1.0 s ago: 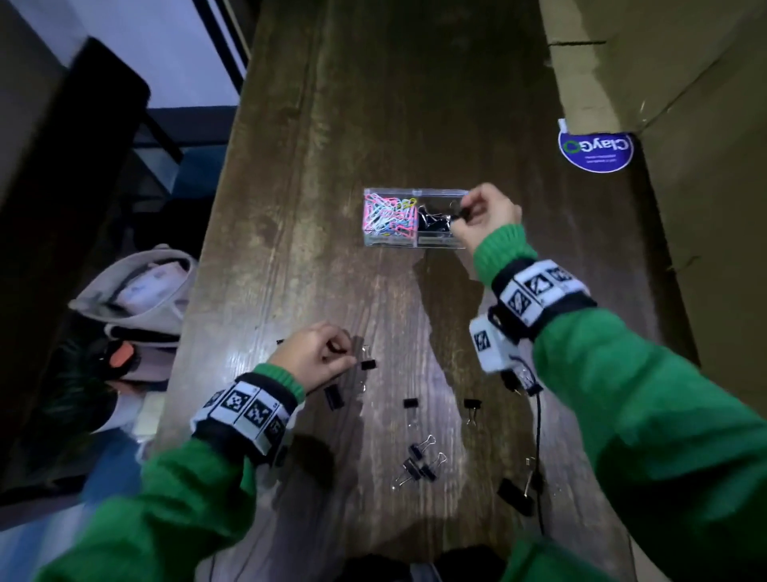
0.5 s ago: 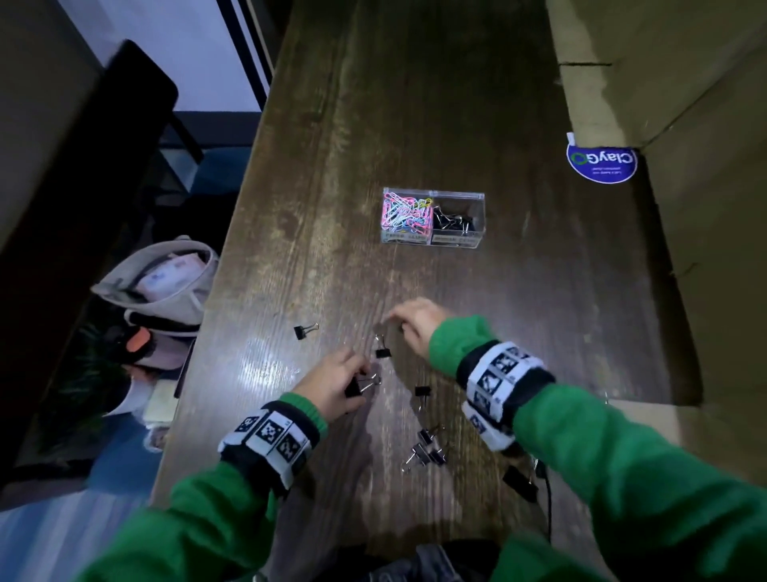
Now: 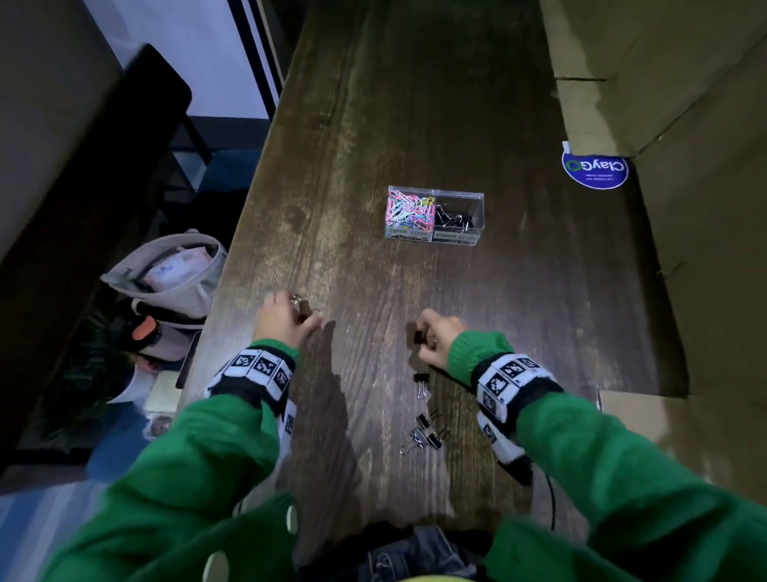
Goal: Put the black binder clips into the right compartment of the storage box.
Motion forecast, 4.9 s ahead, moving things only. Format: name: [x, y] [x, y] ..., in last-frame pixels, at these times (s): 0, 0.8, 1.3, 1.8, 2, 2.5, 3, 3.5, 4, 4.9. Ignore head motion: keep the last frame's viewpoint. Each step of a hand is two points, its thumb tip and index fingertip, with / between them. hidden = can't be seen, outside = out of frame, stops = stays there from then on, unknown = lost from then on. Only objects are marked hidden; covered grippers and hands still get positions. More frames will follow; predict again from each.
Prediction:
black binder clip: [300, 306] [405, 271] [468, 218] hidden hidden hidden hidden hidden hidden hidden
black binder clip: [421, 379] [428, 363] [498, 291] hidden hidden hidden hidden hidden hidden hidden
black binder clip: [478, 381] [478, 381] [478, 381] [478, 381] [478, 381] [473, 380] [457, 412] hidden hidden hidden
black binder clip: [418, 438] [418, 438] [418, 438] [418, 438] [418, 438] [420, 437] [409, 418] [398, 408] [410, 334] hidden
black binder clip: [434, 440] [434, 440] [434, 440] [434, 440] [434, 440] [434, 440] [434, 440] [434, 440] [482, 340] hidden
left hand: [322, 314]/[294, 299] [408, 275]/[404, 271] [468, 215]/[461, 194] [415, 341]/[417, 332] [414, 369]/[415, 358] [427, 456]/[449, 409] [420, 427]/[419, 411] [407, 418]/[407, 408] [416, 344]/[420, 337] [485, 256]/[492, 259]
right hand: [421, 344]/[419, 333] [431, 380]/[423, 361] [489, 300]/[492, 289] [467, 202]/[462, 186] [479, 242]/[466, 234] [487, 406]/[458, 378] [467, 416]/[459, 407] [474, 417]/[471, 409] [469, 346]/[476, 339] [546, 327]/[533, 317]

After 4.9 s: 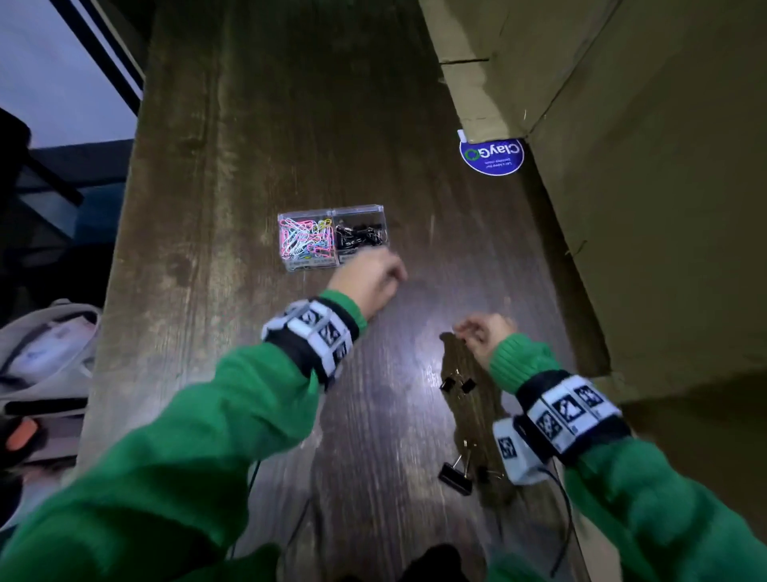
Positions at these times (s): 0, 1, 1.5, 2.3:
large black binder clip: [455, 478] [436, 442] [371, 373] hidden
black binder clip: [483, 474] [455, 467] hidden hidden
pair of black binder clips: [458, 384] [481, 378] [377, 216] hidden
left hand: [392, 279]/[400, 280] [422, 468]/[435, 471] [354, 382]/[365, 368] [362, 234]/[378, 199]
right hand: [469, 337]/[455, 328] [480, 381]/[468, 373] [377, 223]/[367, 217] [438, 308]/[424, 302]

